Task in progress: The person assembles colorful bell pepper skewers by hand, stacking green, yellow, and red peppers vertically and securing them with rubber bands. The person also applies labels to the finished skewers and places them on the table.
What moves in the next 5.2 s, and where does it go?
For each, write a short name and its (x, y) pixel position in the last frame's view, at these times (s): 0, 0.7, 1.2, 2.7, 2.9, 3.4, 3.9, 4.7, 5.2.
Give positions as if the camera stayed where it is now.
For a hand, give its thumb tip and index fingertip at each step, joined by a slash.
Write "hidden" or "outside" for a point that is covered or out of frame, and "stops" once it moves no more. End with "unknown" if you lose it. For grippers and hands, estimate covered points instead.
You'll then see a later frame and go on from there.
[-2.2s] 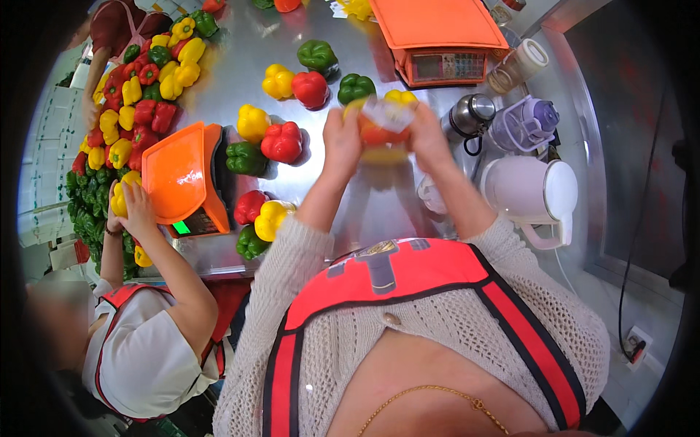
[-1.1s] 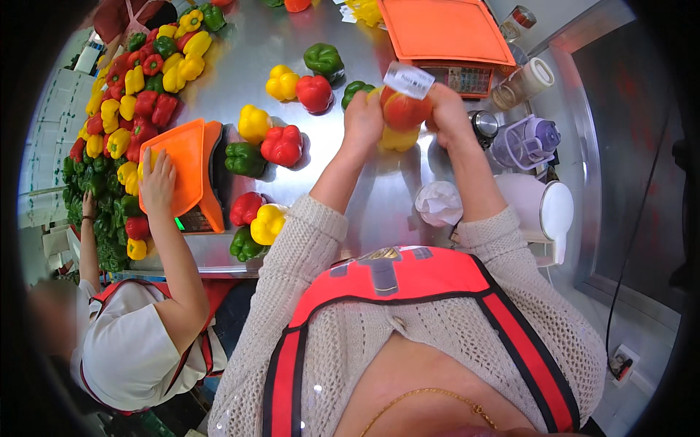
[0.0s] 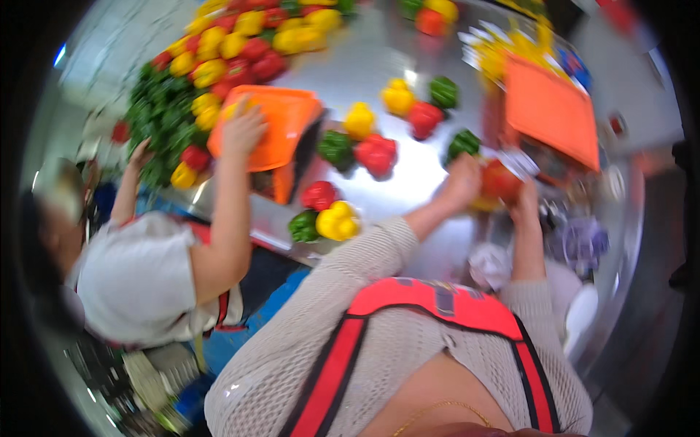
yellow mesh sleeve of stacked bell peppers: (495, 184) (471, 201) (466, 197) (468, 134) (465, 132) (457, 161) (452, 163) (478, 169) (455, 194)
left hand: (472, 166)/(478, 165) (447, 176)/(448, 188) (436, 183)/(434, 196) (444, 131)/(449, 136) (447, 130)/(448, 140) (438, 165)/(432, 170) (426, 164)/(427, 170) (510, 43)/(497, 45) (450, 156)/(455, 150)
right hand: (519, 165)/(507, 160) (481, 184)/(472, 180) (476, 180)/(470, 179) (477, 134)/(468, 134) (473, 138)/(467, 139) (460, 171)/(452, 174) (462, 172)/(457, 172) (562, 56)/(552, 57) (522, 129)/(524, 124)

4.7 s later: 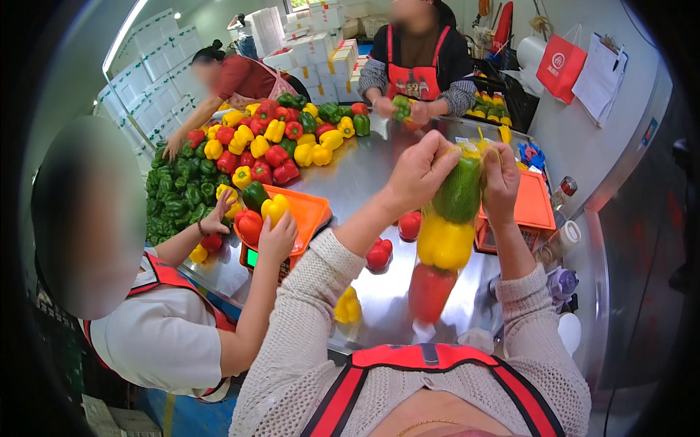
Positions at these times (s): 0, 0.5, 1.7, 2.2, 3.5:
yellow mesh sleeve of stacked bell peppers: (445, 238) (432, 255) (430, 264) (424, 289) (435, 277)
left hand: (454, 154)/(448, 157) (426, 231)/(427, 224) (458, 204)/(455, 168) (432, 299)/(435, 268) (429, 310)/(419, 272)
right hand: (489, 151)/(483, 154) (469, 206)/(469, 202) (487, 194)/(471, 204) (476, 217)/(465, 218) (487, 205)/(477, 210)

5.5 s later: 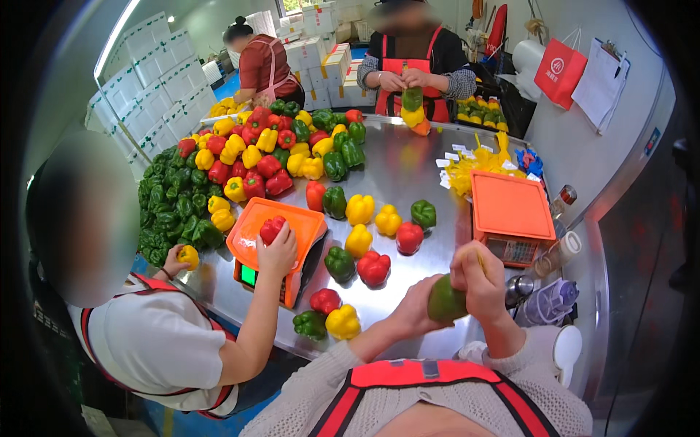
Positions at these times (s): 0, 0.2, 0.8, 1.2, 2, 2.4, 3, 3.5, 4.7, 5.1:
yellow mesh sleeve of stacked bell peppers: (444, 302) (438, 301) (431, 304) (429, 296) (431, 305) (432, 308) (430, 306) (420, 315) (421, 309) (423, 308)
left hand: (451, 325)/(447, 274) (459, 321)/(444, 245) (435, 275)/(442, 267) (424, 256)/(432, 252) (421, 263)/(428, 266) (431, 258)/(427, 230) (437, 280)/(441, 267) (431, 283)/(435, 285) (423, 286)/(420, 282) (420, 274)/(420, 275)
right hand: (467, 245)/(455, 261) (446, 256)/(435, 268) (444, 290)/(453, 246) (450, 248)/(441, 245) (464, 249)/(457, 257) (433, 265)/(431, 262) (445, 265)/(453, 258) (438, 275)/(427, 266) (431, 282)/(437, 260) (435, 268)/(425, 256)

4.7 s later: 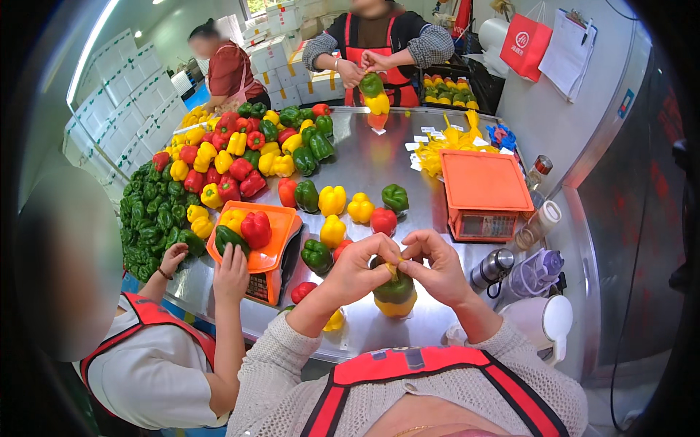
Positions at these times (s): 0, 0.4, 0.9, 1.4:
left hand: (394, 270)/(391, 266) (390, 258)/(389, 259) (380, 270)/(377, 268) (397, 272)/(395, 275)
right hand: (402, 265)/(405, 242) (404, 251)/(393, 240) (418, 251)/(418, 252) (414, 258)/(414, 256)

